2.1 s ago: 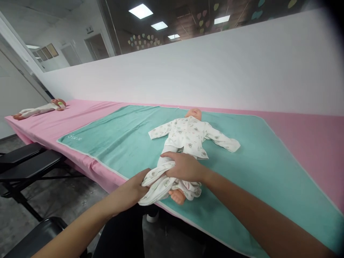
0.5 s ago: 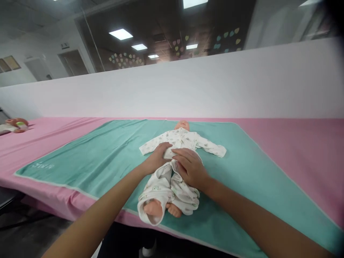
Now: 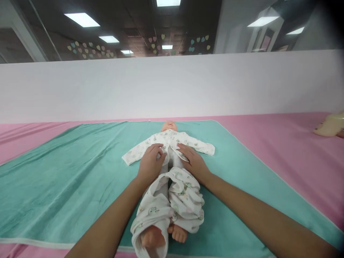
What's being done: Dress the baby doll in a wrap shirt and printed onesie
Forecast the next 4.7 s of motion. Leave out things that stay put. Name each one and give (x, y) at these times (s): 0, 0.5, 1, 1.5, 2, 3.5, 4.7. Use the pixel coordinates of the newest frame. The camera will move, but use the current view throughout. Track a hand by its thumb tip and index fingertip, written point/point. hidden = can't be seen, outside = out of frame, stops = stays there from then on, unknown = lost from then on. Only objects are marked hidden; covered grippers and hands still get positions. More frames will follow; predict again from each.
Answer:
white printed baby pants: (169, 202) (169, 202) (169, 202) (169, 203) (168, 198) (178, 192) (182, 199)
left hand: (164, 153)/(162, 157) (131, 150)/(130, 151) (152, 156)/(155, 145) (150, 149)/(152, 147) (170, 160)/(170, 162) (169, 167)/(175, 162) (181, 166)/(178, 167)
right hand: (182, 159)/(175, 150) (209, 145)/(204, 142) (189, 156)/(182, 151) (177, 186)/(180, 188) (184, 173)/(182, 171) (190, 165)/(195, 166) (188, 161)/(182, 151)

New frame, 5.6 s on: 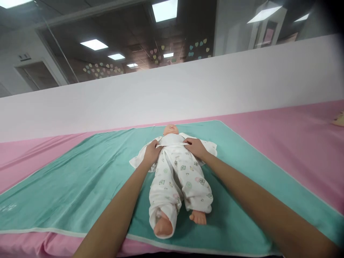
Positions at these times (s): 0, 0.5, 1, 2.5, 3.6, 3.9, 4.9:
left hand: (162, 146)/(159, 149) (163, 153)/(161, 156) unknown

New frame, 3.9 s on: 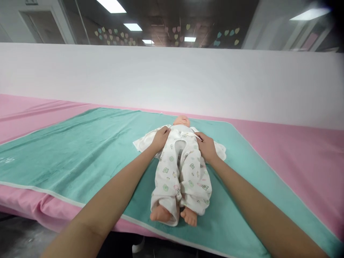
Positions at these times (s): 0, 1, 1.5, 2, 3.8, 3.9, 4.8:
white printed baby pants: (181, 171) (184, 172) (186, 170) (187, 168) (188, 167) (188, 167) (175, 164)
left hand: (170, 129)/(170, 135) (168, 153)/(174, 149) (169, 149)/(173, 149) (168, 154)/(169, 153) (180, 151)/(183, 144) (180, 151)/(182, 143) (169, 139)/(170, 138)
right hand: (197, 138)/(192, 135) (194, 144)/(189, 144) (195, 143)/(190, 142) (196, 141)/(191, 141) (195, 143)/(190, 141) (196, 142)/(190, 141) (193, 148)/(191, 139)

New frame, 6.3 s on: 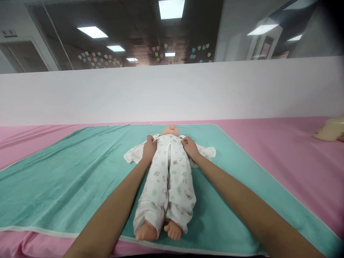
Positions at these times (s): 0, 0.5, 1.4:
left hand: (156, 140)/(155, 141) (160, 145)/(159, 147) (158, 144)/(156, 148)

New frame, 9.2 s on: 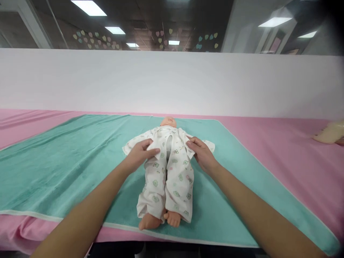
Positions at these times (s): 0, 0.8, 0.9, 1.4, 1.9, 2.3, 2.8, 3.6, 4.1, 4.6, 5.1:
left hand: (158, 148)/(152, 151) (159, 144)/(163, 138) (162, 148)/(168, 141) (163, 151)/(172, 146) (142, 140)/(142, 136) (129, 141)/(128, 143) (122, 138)/(120, 133) (162, 157)/(166, 157) (160, 131)/(161, 132) (164, 125)/(168, 127) (169, 128)/(169, 127)
right hand: (188, 142)/(189, 149) (174, 139)/(171, 132) (169, 137)/(165, 130) (160, 129)/(164, 132) (174, 126)/(176, 127) (177, 127)/(179, 127) (174, 128)/(175, 127) (171, 136)/(170, 128) (172, 132)/(171, 135) (172, 128)/(173, 131) (174, 124)/(173, 127)

